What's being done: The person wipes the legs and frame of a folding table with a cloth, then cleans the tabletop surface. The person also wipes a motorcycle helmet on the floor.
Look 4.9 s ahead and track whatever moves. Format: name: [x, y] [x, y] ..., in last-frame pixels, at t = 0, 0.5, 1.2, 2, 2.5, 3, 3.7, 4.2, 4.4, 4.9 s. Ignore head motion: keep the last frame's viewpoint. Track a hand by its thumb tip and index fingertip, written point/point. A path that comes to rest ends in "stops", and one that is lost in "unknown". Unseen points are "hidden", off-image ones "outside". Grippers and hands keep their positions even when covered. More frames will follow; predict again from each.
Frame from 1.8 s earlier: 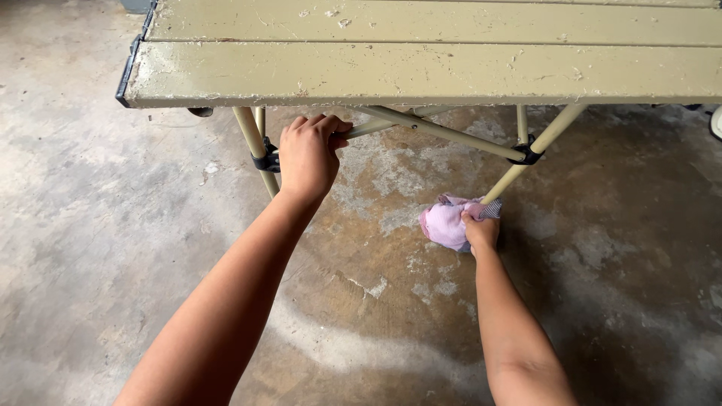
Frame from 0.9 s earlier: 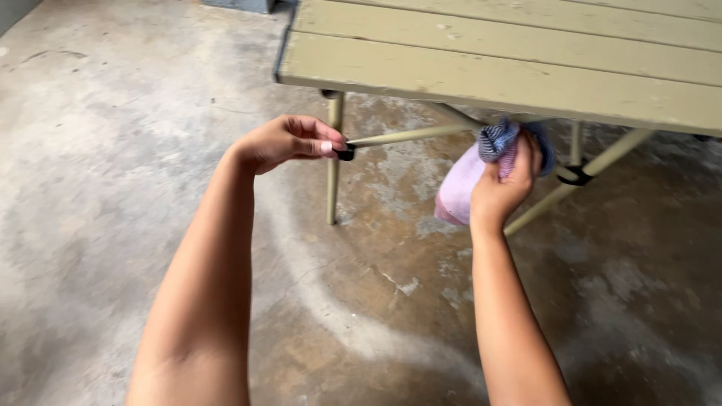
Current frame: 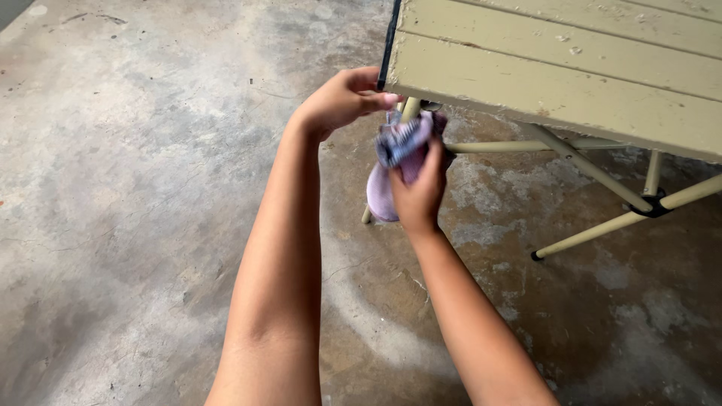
pink and blue checked cloth: [399, 160] [366, 227] [368, 225] [474, 234] [433, 243] [495, 274] [568, 346] [568, 344] [567, 338] [564, 336]
khaki slatted folding table: [558, 73] [558, 73] [558, 73] [610, 64] [674, 78] outside outside outside outside [721, 115]
left hand: [393, 100]/[398, 84] [410, 118]/[412, 106] [414, 115]/[425, 106] [396, 108]/[394, 117] [434, 171]/[442, 167] [484, 151]/[491, 152] [602, 75]/[589, 91] [603, 80]/[597, 91] [596, 74]/[593, 87] [549, 138]/[553, 131]
right hand: [386, 162]/[424, 130] [365, 207]/[381, 192] [364, 200]/[381, 181] [478, 222]/[503, 206] [439, 189]/[467, 171] [506, 217]/[526, 207] [579, 299]/[608, 281] [583, 297]/[616, 280] [580, 298]/[610, 284] [583, 304]/[606, 288]

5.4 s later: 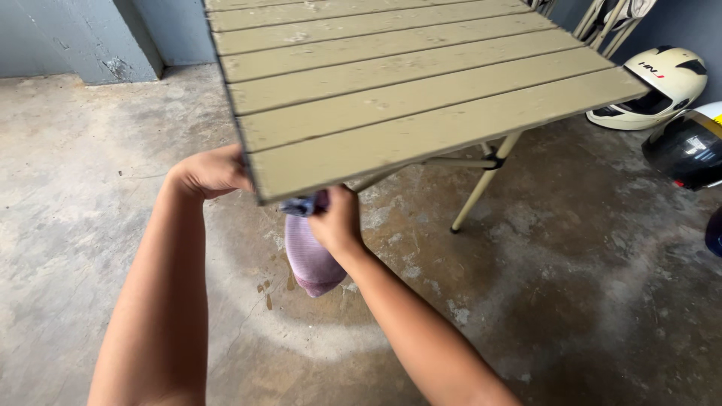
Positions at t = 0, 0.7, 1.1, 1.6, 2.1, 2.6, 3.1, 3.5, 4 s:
pink and blue checked cloth: [310, 246] [476, 190] [398, 212] [308, 253] [377, 101] [385, 101] [366, 148] [337, 167] [268, 160]
khaki slatted folding table: [400, 68] [363, 50] [282, 53] [206, 65] [219, 67] [238, 53] [268, 34] [313, 35] [292, 16]
left hand: [268, 194]/[291, 152] [223, 145]/[218, 128] [94, 132]/[72, 140] [154, 162]/[125, 176] [184, 166]/[160, 181] [176, 181]/[180, 173] [185, 155]/[194, 138] [173, 148]/[171, 127] [176, 195]/[146, 173]
right hand: [307, 205]/[310, 190] [468, 158]/[482, 144] [389, 189]/[396, 177] [295, 231]/[293, 202] [388, 36]/[364, 40] [373, 58]/[366, 55] [377, 82]/[381, 81] [366, 101]/[371, 103] [261, 92]/[276, 95]

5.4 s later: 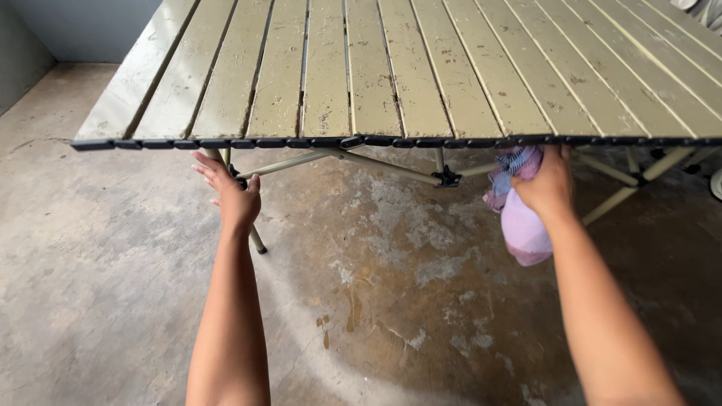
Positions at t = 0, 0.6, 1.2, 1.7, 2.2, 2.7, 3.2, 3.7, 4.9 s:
pink and blue checked cloth: [521, 211] [534, 239] [518, 198] [513, 200] [504, 208] [426, 210] [422, 222] [419, 210] [400, 185]
left hand: [258, 177]/[195, 154] [311, 151]/[247, 130] [371, 160]/[376, 142] [371, 164]/[378, 141] [371, 165]/[376, 139] [377, 169]/[377, 144] [377, 168]/[378, 146] [377, 171]/[380, 143] [274, 178]/[275, 149]
right hand: [513, 177]/[547, 133] [599, 210]/[611, 221] [507, 170]/[561, 145] [509, 163]/[538, 135] [535, 188]/[573, 187] [443, 174]/[447, 175] [464, 205]/[447, 196] [445, 175]/[444, 175] [438, 156]/[434, 143]

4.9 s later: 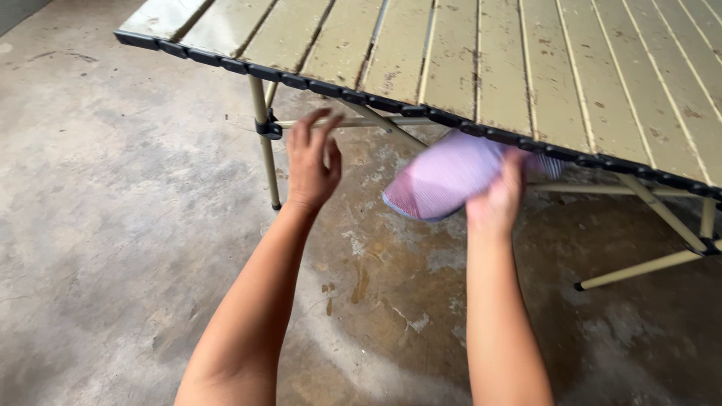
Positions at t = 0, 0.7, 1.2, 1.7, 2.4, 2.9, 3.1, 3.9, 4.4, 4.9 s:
pink and blue checked cloth: [453, 175] [414, 188] [376, 189] [435, 168] [365, 136] [300, 179] [273, 145] [268, 157] [287, 210] [282, 179]
left hand: [329, 143]/[339, 113] [324, 128]/[331, 112] [239, 119]/[247, 106] [272, 132]/[248, 105] [321, 150]/[290, 121] [305, 181]/[296, 151] [271, 174]/[228, 119] [251, 185]/[231, 168] [273, 222]/[270, 211] [256, 185]/[255, 172]
right hand: [503, 152]/[500, 138] [438, 164]/[438, 156] [394, 142]/[403, 135] [398, 135]/[421, 123] [311, 111]/[313, 126] [295, 177]/[320, 148] [278, 128]/[310, 105] [246, 171]/[273, 139] [283, 217]/[289, 202] [277, 183]/[284, 172]

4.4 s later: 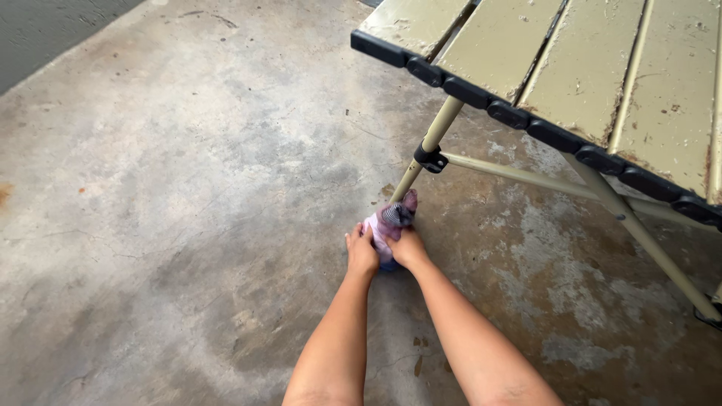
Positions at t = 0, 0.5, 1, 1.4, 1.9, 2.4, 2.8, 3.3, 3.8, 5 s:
pink and blue checked cloth: [389, 228] [402, 202] [563, 217] [693, 343] outside outside outside outside outside outside
left hand: [371, 237]/[370, 223] [371, 200]/[375, 186] [530, 189]/[558, 162] [654, 317]/[701, 307] outside [719, 354]/outside outside outside outside outside
right hand: [383, 236]/[393, 219] [398, 207]/[407, 194] [570, 219]/[578, 203] [702, 337]/[721, 323] outside outside outside outside outside outside

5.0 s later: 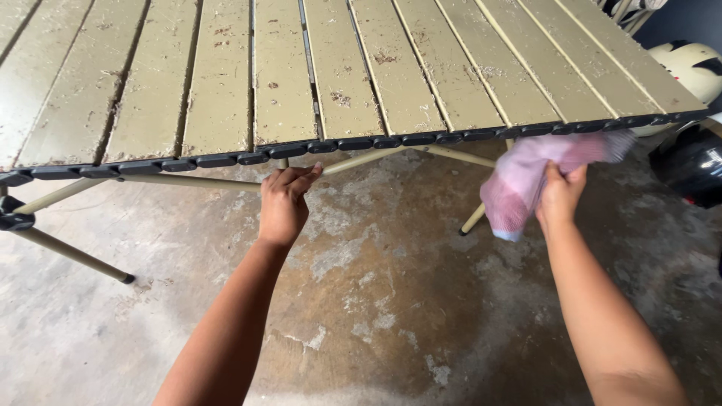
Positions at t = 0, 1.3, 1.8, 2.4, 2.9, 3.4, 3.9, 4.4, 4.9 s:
pink and blue checked cloth: [536, 175] [498, 208] [462, 245] [532, 191] [516, 170] [507, 168] [528, 182] [485, 216] [535, 209]
khaki slatted folding table: [293, 79] [293, 79] [293, 79] [293, 79] [293, 79] [293, 79] [293, 79] [278, 58] [282, 14]
left hand: [304, 180]/[319, 166] [299, 190]/[317, 166] [309, 192]/[311, 178] [314, 197]/[313, 166] [316, 202]/[319, 166] [309, 205]/[315, 167] [129, 180]/[85, 161] [18, 209]/[5, 210] outside
right hand: [548, 159]/[566, 141] [502, 200]/[515, 180] [468, 231]/[481, 215] [546, 186]/[557, 161] [552, 133]/[585, 108] [531, 140]/[546, 118] [532, 179]/[540, 156] [491, 199]/[496, 186] [543, 192]/[547, 176]

